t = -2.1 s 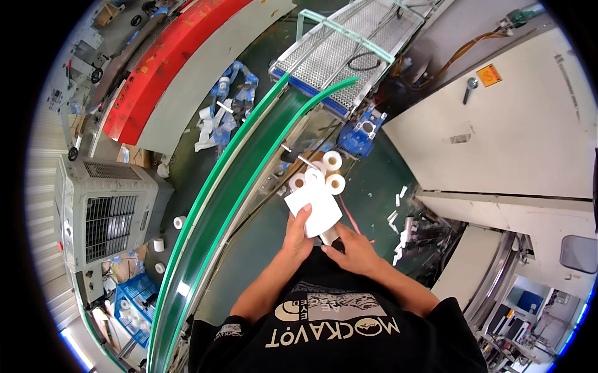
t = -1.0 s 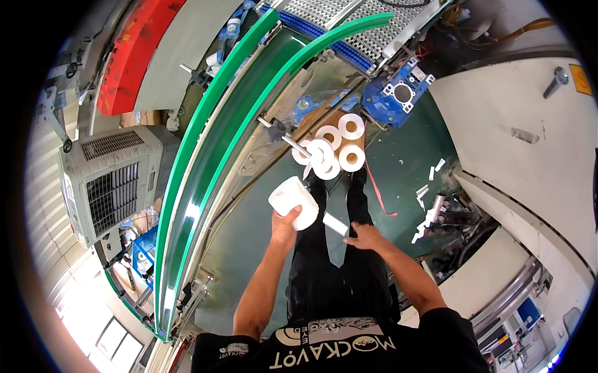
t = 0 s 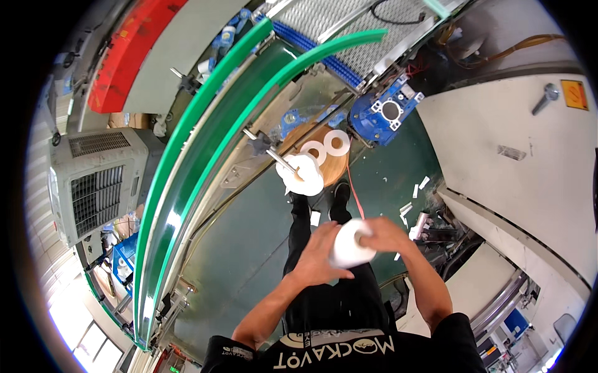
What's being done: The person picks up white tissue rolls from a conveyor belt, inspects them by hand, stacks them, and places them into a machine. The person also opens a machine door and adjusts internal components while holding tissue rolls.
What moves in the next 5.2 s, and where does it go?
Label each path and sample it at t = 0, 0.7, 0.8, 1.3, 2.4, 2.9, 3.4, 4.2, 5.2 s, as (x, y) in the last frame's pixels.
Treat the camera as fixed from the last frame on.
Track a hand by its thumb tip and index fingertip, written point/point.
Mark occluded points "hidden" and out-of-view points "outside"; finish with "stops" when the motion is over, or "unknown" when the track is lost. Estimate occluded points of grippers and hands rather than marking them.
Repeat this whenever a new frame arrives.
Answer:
white tissue roll: (353, 243) (347, 336) (345, 334) (358, 338) hidden hidden hidden outside outside
left hand: (345, 266)/(330, 221) (338, 343)/(324, 278) (338, 339)/(325, 281) (359, 324)/(346, 299) outside/(427, 367) unknown
right hand: (362, 235)/(366, 228) (344, 350)/(356, 298) (340, 348)/(355, 301) (346, 336)/(361, 301) unknown

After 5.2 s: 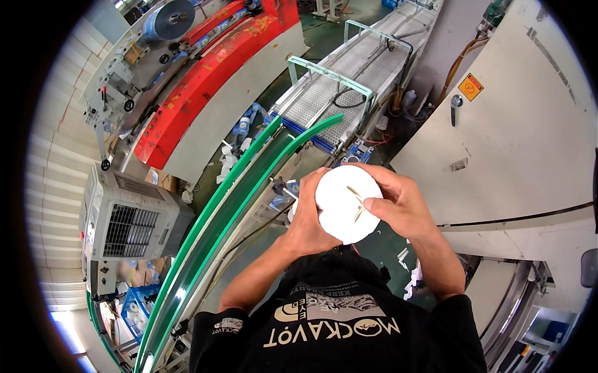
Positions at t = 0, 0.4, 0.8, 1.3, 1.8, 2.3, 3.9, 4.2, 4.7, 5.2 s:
white tissue roll: (349, 203) (347, 209) (358, 205) (358, 212) (357, 217) (351, 209) (338, 224) (330, 207) stops
white tissue roll: (331, 195) (331, 195) (331, 195) (331, 195) (331, 195) (331, 195) (363, 214) (384, 242) (366, 263) (342, 270)
flattened white roll core: hidden hidden hidden hidden hidden (369, 241) hidden (391, 236) stops
left hand: (352, 225)/(320, 168) (354, 226)/(320, 175) (356, 223)/(342, 177) (358, 232)/(340, 185) (362, 231)/(339, 193) (362, 213)/(355, 205) (349, 237)/(335, 224) (347, 221)/(333, 213) (369, 260)/(362, 243) (333, 273)/(328, 253)
right hand: (369, 204)/(352, 168) (363, 208)/(349, 172) (362, 203)/(351, 181) (371, 210)/(354, 188) (367, 211)/(355, 190) (371, 248)/(381, 213) (363, 224)/(363, 215) (390, 252)/(391, 242) (380, 265)/(376, 256) (330, 288)/(334, 253)

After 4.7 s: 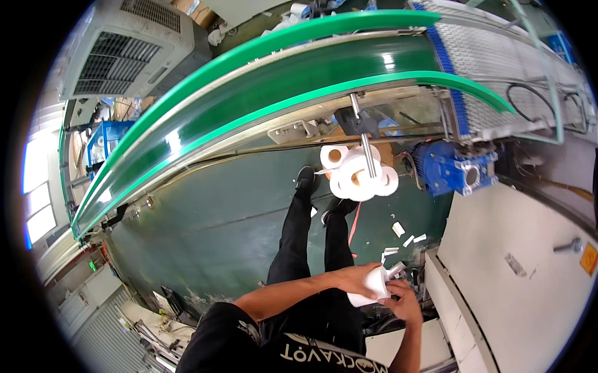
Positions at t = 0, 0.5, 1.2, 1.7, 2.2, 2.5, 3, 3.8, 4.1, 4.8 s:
white tissue roll: (369, 286) (336, 353) outside (263, 351) outside outside outside outside outside outside
left hand: (377, 293)/(383, 258) (341, 360)/(354, 311) outside (214, 341)/(273, 337) outside outside outside outside outside outside
right hand: (380, 301)/(384, 288) (320, 362)/(362, 325) outside outside outside outside outside unknown

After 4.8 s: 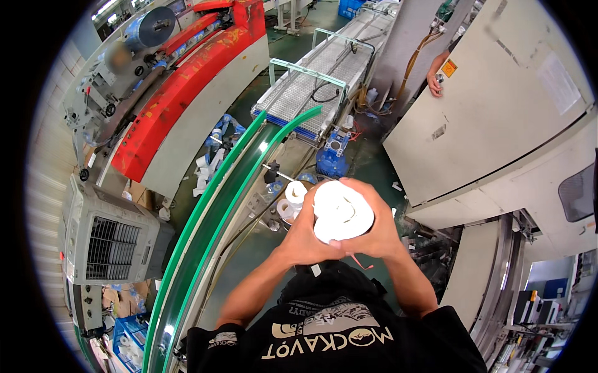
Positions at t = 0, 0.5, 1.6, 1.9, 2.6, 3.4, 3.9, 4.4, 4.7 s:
white tissue roll: (342, 213) (337, 215) (361, 168) (354, 179) (343, 213) (343, 221) (336, 217) (304, 218) (293, 236)
flattened white roll core: hidden hidden hidden hidden hidden hidden hidden (314, 239) (349, 259)
left hand: (349, 246)/(328, 187) (347, 236)/(313, 179) (364, 196)/(343, 142) (357, 207)/(339, 152) (346, 232)/(329, 180) (348, 238)/(334, 191) (338, 235)/(327, 196) (292, 204)/(303, 203) (292, 231)/(288, 227)
right hand: (332, 242)/(341, 181) (357, 211)/(341, 175) (375, 166)/(369, 141) (368, 179)/(361, 153) (354, 211)/(343, 183) (353, 215)/(347, 194) (345, 215)/(346, 193) (331, 257)/(332, 232) (342, 268)/(351, 234)

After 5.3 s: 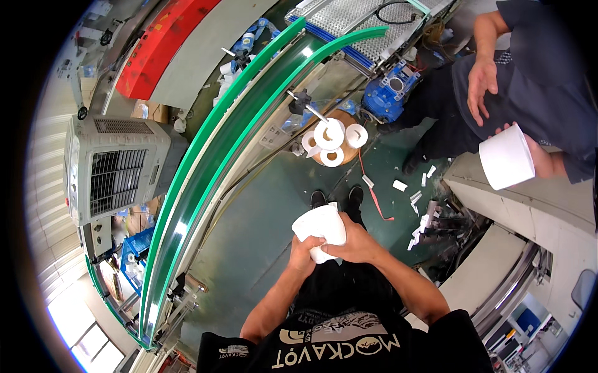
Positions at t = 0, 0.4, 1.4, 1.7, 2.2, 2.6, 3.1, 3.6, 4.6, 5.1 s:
white tissue roll: (329, 133) (329, 133) (341, 159) (394, 279) (470, 287) (513, 259) (555, 194) (562, 155) (542, 50) (540, 36)
white tissue roll: (320, 231) (323, 213) (296, 242) (365, 219) (456, 235) (500, 221) (533, 169) (543, 132) (543, 70) (542, 57)
left hand: (319, 239)/(320, 219) (329, 218)/(323, 207) (297, 236)/(295, 230) (375, 237)/(358, 201) (463, 248)/(455, 220) (506, 224)/(500, 217) (539, 171)/(533, 166) (549, 139)/(541, 125) (545, 72)/(542, 73) (544, 57)/(544, 62)
right hand: (326, 247)/(329, 216) (332, 225)/(337, 200) (345, 167)/(364, 147) (391, 280)/(396, 250) (459, 295)/(465, 273) (495, 266)/(508, 251) (538, 202)/(550, 184) (552, 159)/(556, 145) (557, 114)/(552, 120) (555, 116)/(553, 125)

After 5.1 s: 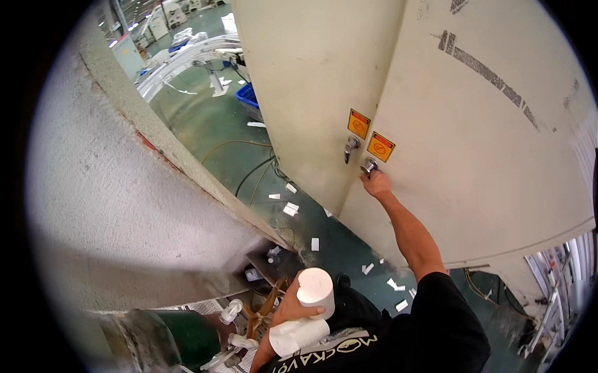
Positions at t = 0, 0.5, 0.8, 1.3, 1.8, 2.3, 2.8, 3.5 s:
white tissue roll: (299, 336) (287, 334) (283, 343) (303, 336) (306, 353) (302, 322) (332, 293) (349, 249)
white tissue roll: (316, 292) (289, 294) (286, 307) (337, 315) (353, 339) (332, 287) (327, 252) (332, 213)
beige machine door with handle: (472, 145) (411, 173) (389, 185) (512, 131) (509, 319) (508, 308) stops
beige machine door with handle: (313, 89) (313, 89) (313, 89) (313, 89) (313, 89) (313, 89) (305, 49) (180, 97)
left hand: (325, 308)/(316, 273) (293, 312)/(289, 272) (289, 325)/(284, 284) (332, 330)/(350, 300) (344, 355)/(366, 328) (333, 305)/(336, 271) (340, 263)/(320, 239) (350, 220)/(317, 204)
right hand: (360, 171)/(370, 174) (319, 250)/(321, 245) (319, 302)/(322, 297) (354, 354)/(356, 348) outside (381, 253)/(397, 237) (350, 136)/(357, 132) (258, 197)/(256, 187)

